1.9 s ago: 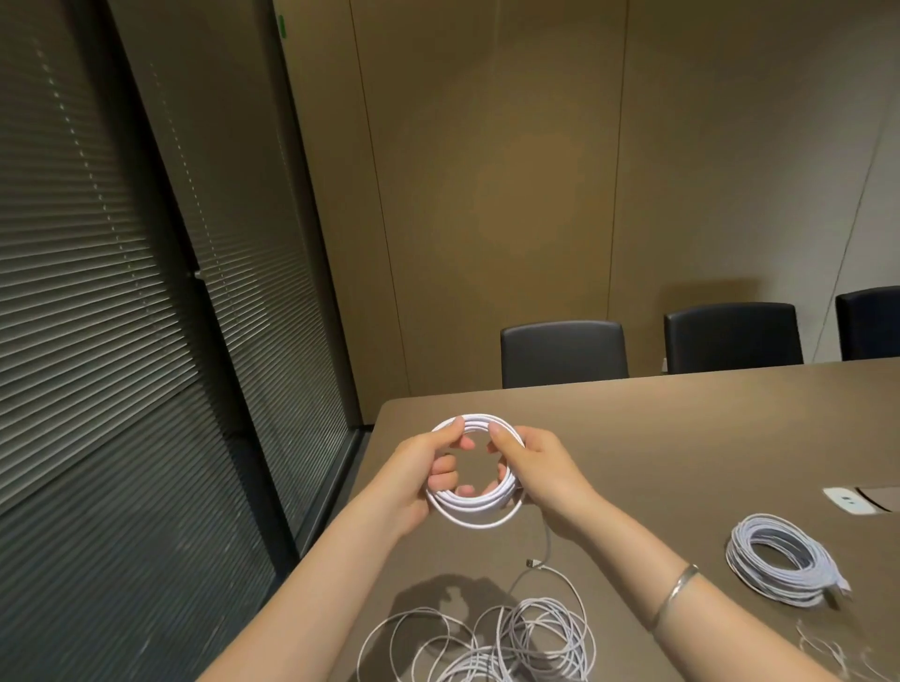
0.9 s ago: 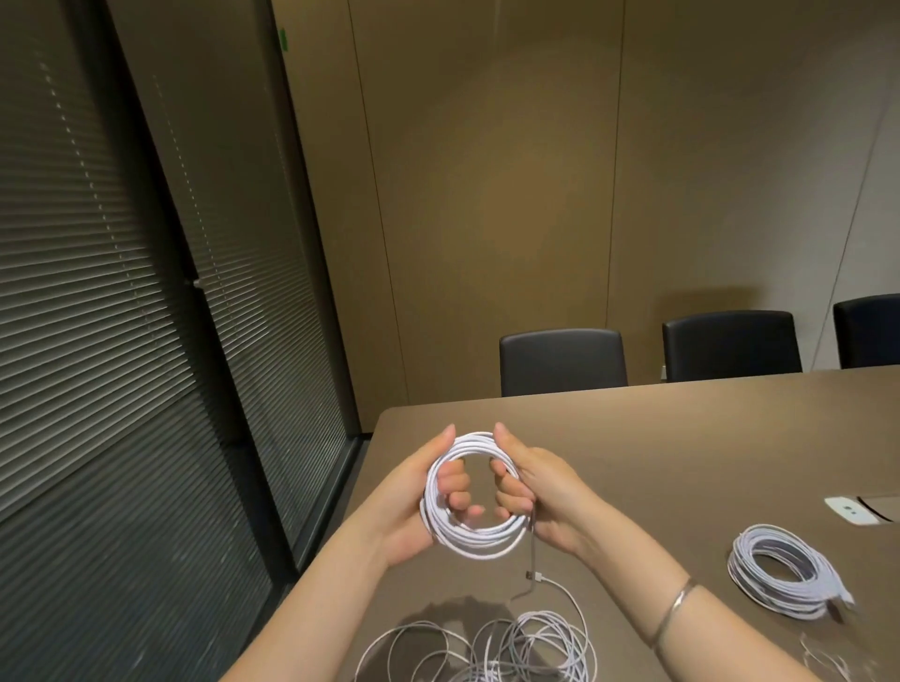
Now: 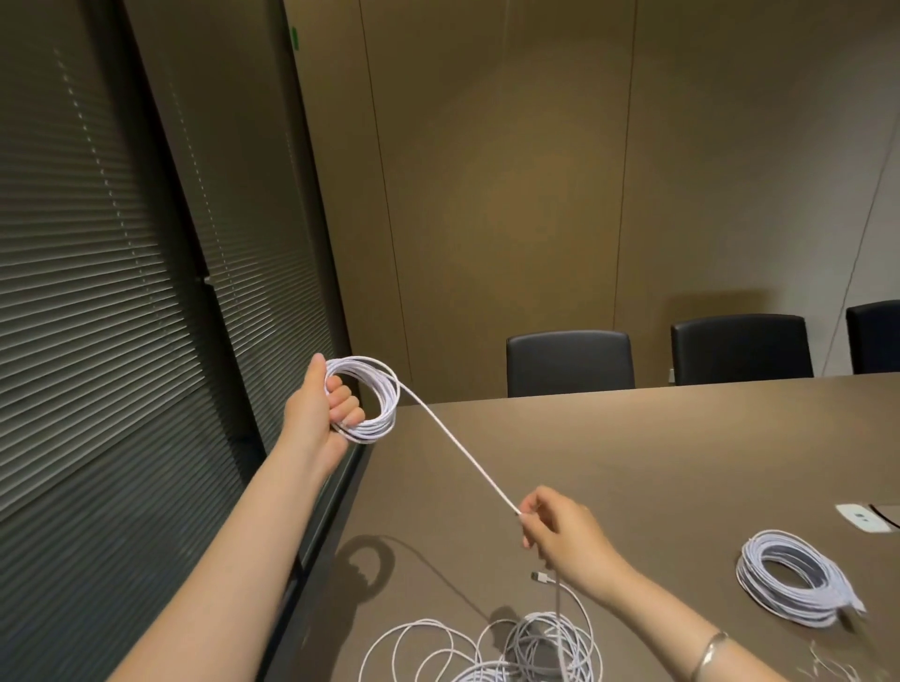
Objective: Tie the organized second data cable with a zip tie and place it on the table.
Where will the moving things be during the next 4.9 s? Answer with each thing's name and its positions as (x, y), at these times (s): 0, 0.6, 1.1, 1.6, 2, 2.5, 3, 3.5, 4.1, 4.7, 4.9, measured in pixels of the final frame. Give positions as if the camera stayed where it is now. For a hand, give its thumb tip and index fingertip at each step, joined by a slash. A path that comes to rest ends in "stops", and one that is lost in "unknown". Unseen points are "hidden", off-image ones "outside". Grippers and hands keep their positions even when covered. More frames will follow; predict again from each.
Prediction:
white data cable: (360, 399) (435, 468) (468, 497) (390, 393) (371, 393) (442, 504) (445, 526) (414, 422) (394, 409) (474, 531) (467, 544)
left hand: (322, 355)/(328, 389) (446, 407)/(452, 461) (461, 410)/(444, 460) (337, 345)/(350, 379) (332, 339)/(341, 382) (467, 431)/(454, 477) (471, 443)/(436, 488) (374, 358)/(379, 402) (398, 375)/(393, 430) (483, 447)/(454, 491) (485, 457)/(464, 507)
right hand: (525, 519)/(524, 525) (443, 435)/(444, 442) (483, 426)/(509, 448) (513, 503)/(520, 500) (488, 510)/(485, 517) (430, 475)/(449, 471) (499, 455)/(517, 450) (512, 481)/(513, 487) (455, 556)/(453, 561) (486, 465)/(507, 466) (491, 471)/(517, 474)

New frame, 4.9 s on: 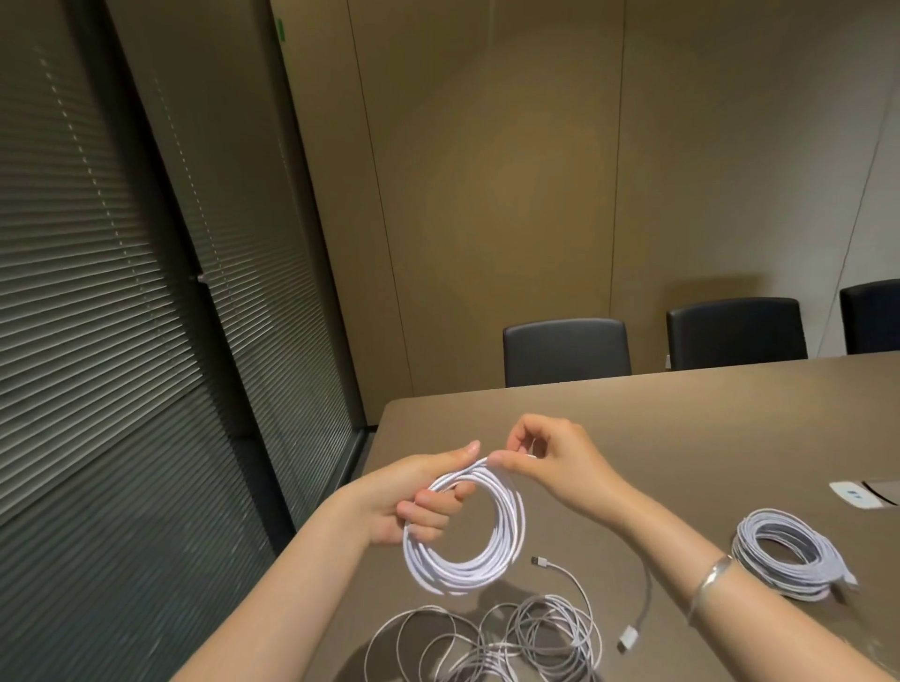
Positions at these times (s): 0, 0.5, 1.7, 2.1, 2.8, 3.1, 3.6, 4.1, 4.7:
white data cable: (464, 527) (446, 457) (447, 454) (451, 455) (464, 453) (474, 462) (491, 499) (538, 559) (692, 556)
left hand: (480, 443)/(460, 492) (421, 393)/(412, 432) (413, 399)/(410, 436) (420, 400)/(414, 438) (427, 398)/(445, 426) (439, 408)/(466, 430) (477, 420)/(470, 464) (528, 421)/(537, 511) (687, 485)/(687, 507)
right hand: (487, 457)/(512, 459) (509, 476)/(503, 483) (484, 500)/(486, 488) (491, 481)/(468, 456) (487, 484)/(512, 490) (491, 500)/(523, 505) (510, 466)/(530, 420) (520, 486)/(510, 469) (676, 481)/(670, 478)

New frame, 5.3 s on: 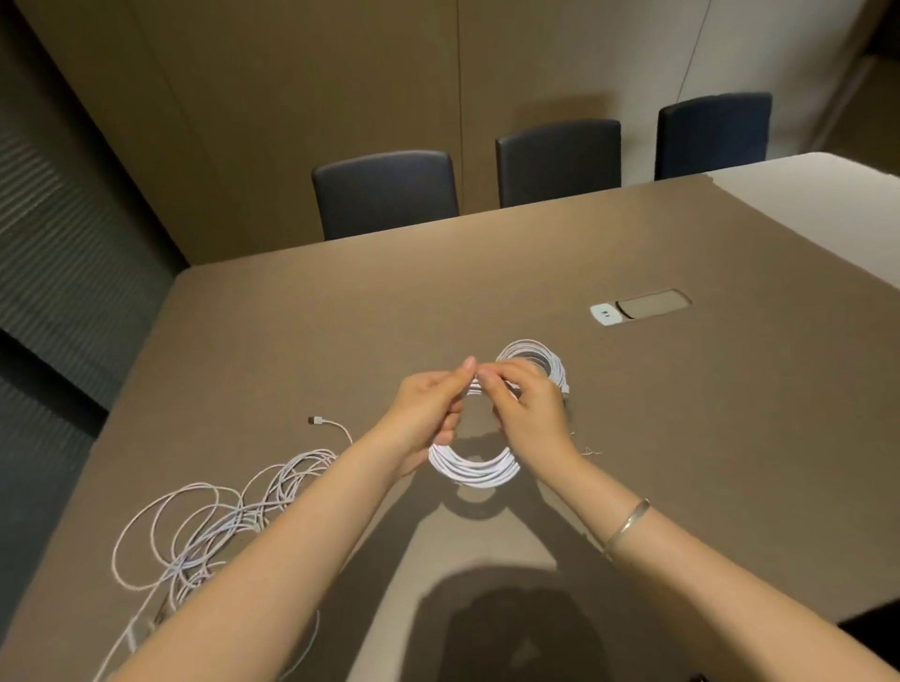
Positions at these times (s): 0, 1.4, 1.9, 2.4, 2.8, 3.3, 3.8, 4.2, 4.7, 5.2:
white data cable: (475, 436) (512, 515) (513, 516) (514, 514) (515, 515) (516, 511) (523, 511) (526, 511) (532, 512) (535, 502)
thin white twist tie: hidden hidden (545, 429) (546, 442) (517, 492) (509, 480) (515, 472) (511, 465) (524, 466) (535, 448)
left hand: (476, 361)/(460, 394) (497, 470)/(503, 488) (496, 469)/(495, 499) (496, 467)/(497, 502) (496, 465)/(488, 485) (497, 466)/(494, 484) (506, 463)/(507, 479) (505, 454)/(514, 477) (544, 469)/(528, 484) (543, 459)/(532, 464)
right hand: (483, 371)/(471, 374) (535, 450)/(532, 450) (546, 433)/(539, 428) (553, 447)/(548, 439) (528, 500)/(524, 491) (516, 494)/(505, 478) (521, 473)/(518, 470) (518, 467)/(513, 458) (526, 467)/(521, 461) (542, 457)/(536, 439)

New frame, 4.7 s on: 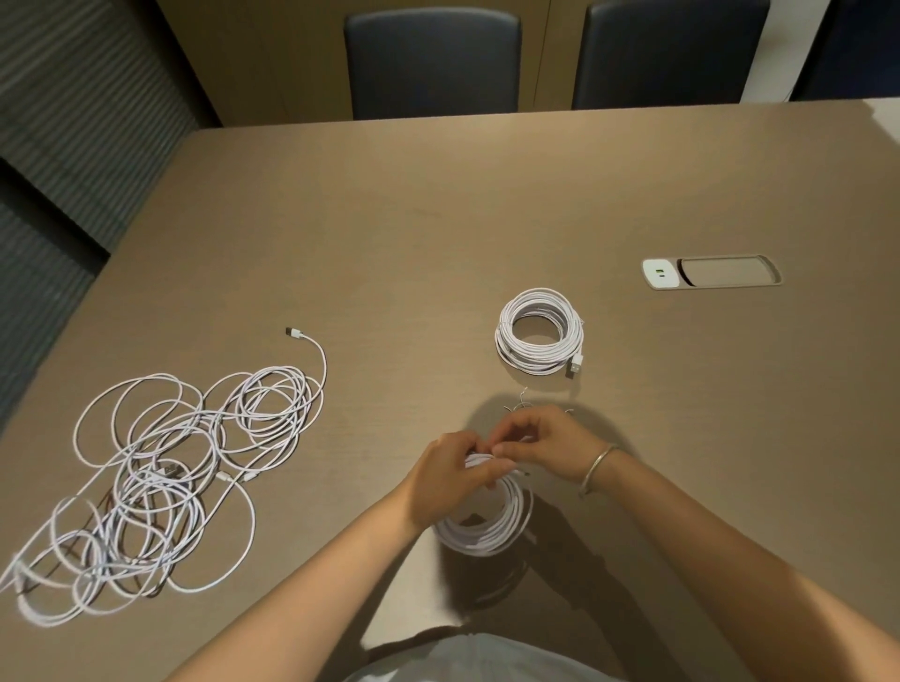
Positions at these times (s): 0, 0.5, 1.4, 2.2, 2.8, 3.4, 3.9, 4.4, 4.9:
white data cable: (484, 505) (485, 503) (437, 568) (463, 434) (468, 478) (487, 477) (484, 418) (487, 488) (480, 489)
thin white twist tie: (489, 450) (501, 440) (464, 468) (460, 402) (468, 423) (506, 406) hidden hidden hidden
left hand: (512, 459)/(491, 469) (508, 455)/(495, 455) (475, 502)/(463, 489) (486, 410)/(447, 369) (495, 430)/(450, 373) (477, 441)/(464, 373) (463, 405)/(470, 409) (498, 431)/(494, 453) (489, 445)/(482, 464)
right hand: (491, 452)/(486, 445) (508, 452)/(504, 431) (459, 459)/(458, 459) (471, 400)/(463, 397) (471, 429)/(458, 401) (485, 434)/(475, 387) (522, 406)/(525, 396) (502, 435)/(484, 405) (494, 469)/(485, 447)

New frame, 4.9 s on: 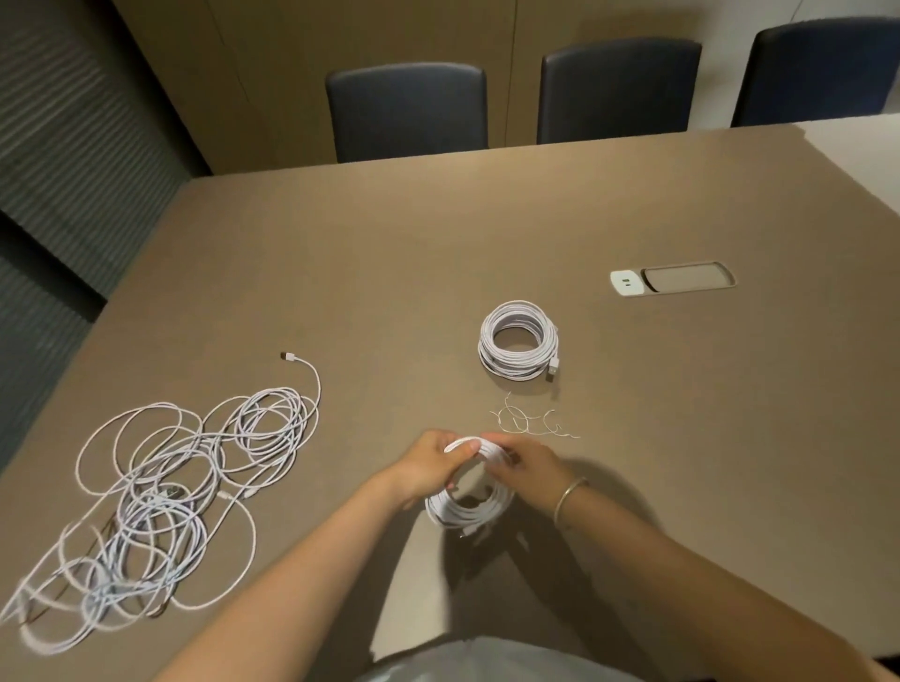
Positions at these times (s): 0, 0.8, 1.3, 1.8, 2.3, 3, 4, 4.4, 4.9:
white data cable: (470, 484) (455, 470) (453, 474) (455, 483) (453, 482) (454, 491) (432, 498) (437, 468) (429, 457)
thin white twist tie: hidden hidden (487, 447) (462, 454) (463, 446) (463, 454) (451, 455) (450, 451) (452, 434)
left hand: (476, 441)/(471, 461) (460, 440)/(456, 461) (453, 440)/(455, 462) (455, 424)/(451, 474) (464, 436)/(469, 454) (461, 448)/(465, 470) (463, 474)/(461, 474) (452, 458)/(455, 458) (457, 446)/(436, 421)
right hand: (482, 463)/(473, 445) (514, 422)/(515, 420) (485, 448)/(484, 446) (472, 468)/(474, 465) (472, 454)/(465, 448) (466, 448)/(465, 447) (453, 455)/(457, 454) (461, 450)/(460, 458) (452, 428)/(455, 426)

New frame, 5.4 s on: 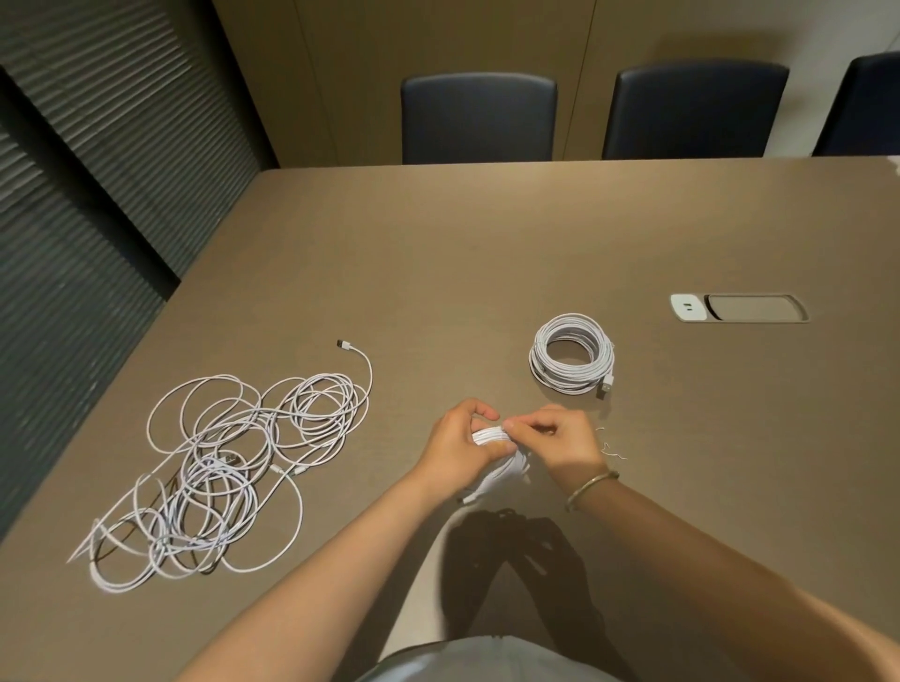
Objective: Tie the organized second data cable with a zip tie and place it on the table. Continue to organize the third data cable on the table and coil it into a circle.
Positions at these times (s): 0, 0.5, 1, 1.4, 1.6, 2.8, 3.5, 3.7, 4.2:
white data cable: (498, 461) (503, 464) (533, 396) (574, 345) (575, 338) (567, 345) stops
tangled white data cable: (207, 487) (207, 487) (207, 487) (207, 487) (207, 487) (215, 482) (232, 484) (218, 485) (177, 501)
left hand: (515, 447)/(495, 421) (508, 459)/(501, 418) (522, 378)/(516, 373) (539, 351)/(544, 341) (542, 348)/(551, 334) (259, 584)/(265, 575) (231, 550)/(244, 540) (246, 523)/(250, 532) (154, 375)/(173, 358)
right hand: (503, 425)/(503, 422) (500, 442)/(501, 424) (559, 419)/(568, 406) (602, 352)/(607, 349) (601, 353)/(605, 346) (349, 499)/(341, 492) (291, 558)/(286, 553) (273, 523)/(264, 538) (178, 375)/(164, 387)

